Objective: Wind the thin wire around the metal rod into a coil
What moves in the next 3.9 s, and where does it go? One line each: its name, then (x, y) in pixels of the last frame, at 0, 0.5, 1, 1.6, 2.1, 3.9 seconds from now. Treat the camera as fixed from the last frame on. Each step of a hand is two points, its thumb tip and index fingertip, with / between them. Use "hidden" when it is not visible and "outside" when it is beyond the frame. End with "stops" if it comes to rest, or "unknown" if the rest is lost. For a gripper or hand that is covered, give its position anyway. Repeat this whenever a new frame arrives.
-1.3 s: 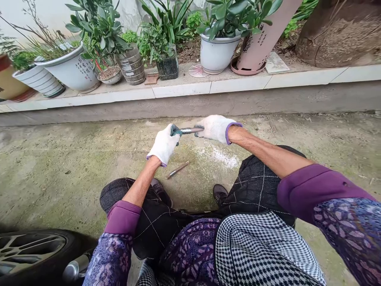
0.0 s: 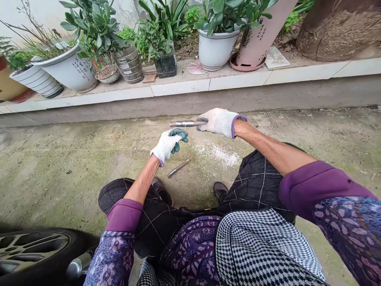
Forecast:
metal rod with wire coil: (192, 123) (188, 136) (192, 131) (188, 139) (194, 135) (196, 131)
thin stick wrapped with supply wire: (178, 168) (178, 168) (178, 168) (178, 168) (178, 168) (184, 159)
right hand: (199, 129)/(201, 126) (197, 145)/(196, 142) (200, 135)/(202, 134) (198, 146)/(197, 144) (200, 140)/(202, 139) (201, 135)/(203, 133)

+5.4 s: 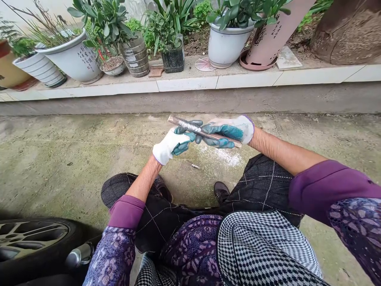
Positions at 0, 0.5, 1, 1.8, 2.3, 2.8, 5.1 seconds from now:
metal rod with wire coil: (199, 131) (188, 115) (189, 118) (188, 119) (194, 148) (201, 138) (191, 138)
thin stick wrapped with supply wire: (195, 166) (189, 161) (185, 168) (181, 161) (187, 163) (184, 165) (173, 163)
left hand: (195, 137)/(198, 130) (192, 123)/(188, 124) (193, 124)/(187, 128) (192, 124)/(187, 127) (193, 143)/(193, 142) (199, 143)/(196, 145) (188, 139)/(192, 135)
right hand: (201, 131)/(197, 141) (194, 125)/(194, 126) (196, 128)/(197, 125) (194, 127)/(196, 131) (205, 153)/(205, 158) (207, 142)/(214, 141) (199, 144)/(200, 144)

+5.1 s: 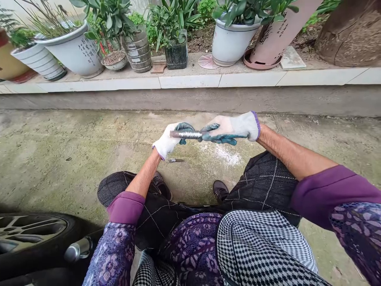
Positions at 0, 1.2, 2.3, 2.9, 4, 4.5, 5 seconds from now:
metal rod with wire coil: (193, 135) (198, 124) hidden (196, 117) (198, 128) (203, 114) (203, 116)
thin stick wrapped with supply wire: (174, 160) (189, 164) (185, 160) hidden hidden (194, 161) (196, 163)
left hand: (190, 136)/(194, 132) (197, 136)/(195, 136) (196, 139)/(196, 139) (194, 134)/(193, 134) (196, 138)/(195, 136) (198, 140)/(199, 139) (200, 139)/(203, 139)
right hand: (202, 141)/(202, 142) (204, 131)/(205, 128) unknown

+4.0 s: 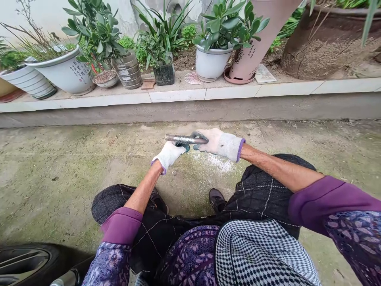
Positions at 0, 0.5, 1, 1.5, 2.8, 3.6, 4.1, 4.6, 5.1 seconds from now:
metal rod with wire coil: (188, 140) (193, 126) (192, 128) (191, 129) (197, 166) (186, 128) (188, 156) (194, 153) (187, 133)
thin stick wrapped with supply wire: hidden (187, 173) (189, 174) (181, 176) (174, 175) (175, 171) (178, 177) stops
left hand: (188, 149)/(187, 148) (190, 152)/(191, 150) (191, 151)/(194, 150) (194, 149)/(195, 150) (187, 159)/(189, 158) (186, 149)/(189, 150) (184, 155)/(188, 154) (183, 154)/(187, 153) (186, 148)/(187, 148)
right hand: (197, 146)/(193, 141) (200, 133)/(200, 131) (198, 132)/(200, 129) (197, 135)/(199, 130) (200, 162)/(206, 163) (189, 137)/(192, 137) (195, 164)/(202, 163) (199, 158)/(203, 156) (192, 141)/(196, 138)

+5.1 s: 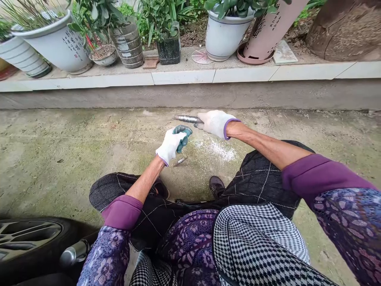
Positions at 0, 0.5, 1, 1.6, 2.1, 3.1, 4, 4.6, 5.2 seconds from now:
metal rod with wire coil: (191, 119) hidden hidden (188, 122) (180, 122) (189, 101) (195, 142) (204, 109) (198, 105)
thin stick wrapped with supply wire: (180, 160) (179, 162) (183, 159) (181, 165) (169, 164) (167, 161) (184, 167) stops
left hand: (190, 134)/(190, 134) (189, 141)/(193, 139) (186, 144)/(190, 143) (187, 130)/(186, 131) (176, 128)/(177, 121) (180, 118)/(181, 119) (190, 146)/(187, 147) (190, 136)/(192, 137) (190, 133)/(194, 133)

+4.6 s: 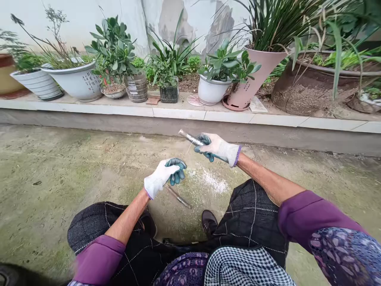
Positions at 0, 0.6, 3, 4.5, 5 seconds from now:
metal rod with wire coil: (198, 143) (193, 139) (189, 163) (173, 124) (179, 164)
left hand: (184, 167)/(186, 167) (184, 164)/(188, 163) (181, 169)/(182, 170) (172, 144)/(172, 143) (176, 159)/(180, 159)
right hand: (193, 149)/(196, 144) (193, 145)/(194, 143) (194, 168)/(198, 167) (177, 131)/(180, 132) (188, 170)/(190, 171)

